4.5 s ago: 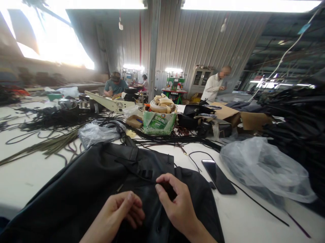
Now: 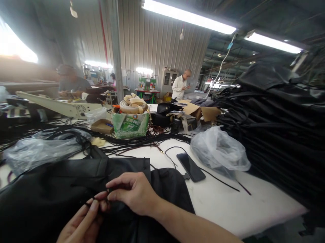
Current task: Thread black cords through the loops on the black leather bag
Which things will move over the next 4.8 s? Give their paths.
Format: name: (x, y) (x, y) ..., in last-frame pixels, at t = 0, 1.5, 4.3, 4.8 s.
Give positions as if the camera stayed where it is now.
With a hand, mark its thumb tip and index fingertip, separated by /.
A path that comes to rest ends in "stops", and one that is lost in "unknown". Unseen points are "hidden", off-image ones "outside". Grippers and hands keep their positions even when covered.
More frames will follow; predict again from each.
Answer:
black drawstring cord: (102, 198) (99, 206) (105, 189) (100, 201)
small black cord lock: (108, 192) (92, 202) hidden hidden
right hand: (104, 200)/(107, 186) (103, 217)/(104, 206) (116, 173)/(115, 181) (105, 199)/(101, 203)

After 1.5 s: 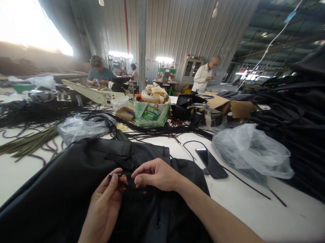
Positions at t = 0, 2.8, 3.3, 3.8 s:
black drawstring cord: (127, 180) (133, 166) (129, 175) (130, 178)
small black cord lock: (121, 175) hidden hidden (126, 180)
right hand: (132, 189)/(130, 180) (143, 154)/(140, 162) (132, 174)/(129, 177) (133, 178)/(129, 180)

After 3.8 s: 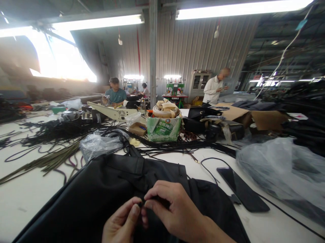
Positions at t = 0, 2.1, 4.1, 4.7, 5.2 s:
black drawstring cord: (144, 202) (151, 206) (148, 209) (153, 208) (155, 207)
small black cord lock: (140, 204) (148, 206) (144, 209) (150, 209) (151, 209)
left hand: (140, 205)/(140, 200) (151, 211)/(145, 202) (148, 214)/(142, 202) (152, 216)/(147, 203) (154, 215)/(150, 204)
right hand: (147, 203)/(144, 205) (152, 204)/(148, 207) (153, 213)/(152, 210) (158, 209)/(152, 209) (154, 212)/(153, 207)

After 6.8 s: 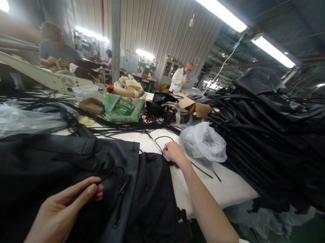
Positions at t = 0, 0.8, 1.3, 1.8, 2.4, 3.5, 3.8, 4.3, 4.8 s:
black drawstring cord: hidden (98, 184) (97, 184) (97, 183) (99, 184) (92, 179) (94, 178) stops
small black cord lock: hidden (96, 183) (95, 184) (95, 183) (98, 183) (89, 179) (91, 179) (93, 181) (93, 182)
thin metal pin: (162, 152) (103, 181) (101, 182) (102, 181) hidden (99, 180) stops
right hand: (166, 152)/(164, 153) (109, 184)/(100, 189) (109, 185)/(99, 189) (108, 183)/(100, 189) (108, 185)/(105, 193) (105, 181)/(98, 183) (107, 179)/(98, 180) (107, 181)/(98, 184) (107, 179)/(98, 183)

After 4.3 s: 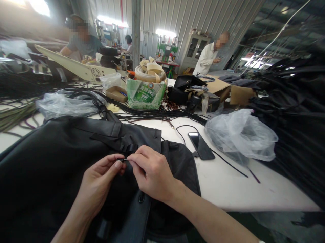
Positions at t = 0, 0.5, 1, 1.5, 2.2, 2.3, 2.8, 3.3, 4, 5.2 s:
black drawstring cord: (123, 159) (123, 160) (122, 160) (124, 163) (124, 164) (125, 165) (124, 167) (122, 169) (122, 170) (123, 164)
small black cord lock: (122, 161) (122, 161) (121, 161) (123, 164) (123, 164) (123, 165) (122, 167) (121, 169) (120, 170) (122, 164)
thin metal pin: (126, 160) (126, 160) (125, 160) (126, 163) (126, 164) hidden hidden hidden (123, 170) (123, 165)
left hand: (125, 162)/(123, 157) (124, 162)/(123, 157) (124, 162)/(123, 158) (126, 163)/(125, 159) (125, 165)/(123, 163) (126, 167)/(123, 166) (128, 169)/(124, 168) (127, 170)/(120, 175) (128, 173)/(122, 177) (118, 163)/(121, 165)
right hand: (133, 162)/(126, 163) (134, 161)/(126, 163) (134, 162)/(126, 164) (132, 162)/(125, 166) (129, 165)/(124, 165) (129, 166)/(124, 166) (130, 167)/(125, 169) (129, 168)/(126, 172) (126, 171)/(118, 169) (130, 164)/(123, 165)

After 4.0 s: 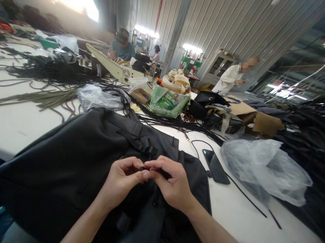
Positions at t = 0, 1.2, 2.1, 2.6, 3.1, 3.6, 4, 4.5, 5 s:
black drawstring cord: (145, 169) (143, 163) (147, 159) (140, 162) (136, 150) (145, 148) (141, 152) (140, 157) (143, 159)
small black cord lock: (143, 169) (142, 163) (141, 161) (141, 163) (144, 152) (149, 150) (145, 155) (145, 160) hidden
thin metal pin: (147, 169) (146, 164) (192, 146) stops
left hand: (151, 173)/(142, 175) (140, 161)/(141, 164) (141, 161)/(137, 161) (139, 160)/(140, 162) (126, 143)/(126, 147) (140, 148)/(138, 144) (140, 150)/(138, 149) (138, 151)/(136, 151) (135, 149)/(132, 148)
right hand: (149, 171)/(144, 167) (152, 165)/(146, 165) (194, 148)/(193, 144) (137, 174)/(137, 163) (143, 156)/(141, 153) (152, 150)/(147, 156) (145, 159)/(142, 153) (144, 165)/(143, 164) (157, 145)/(155, 145)

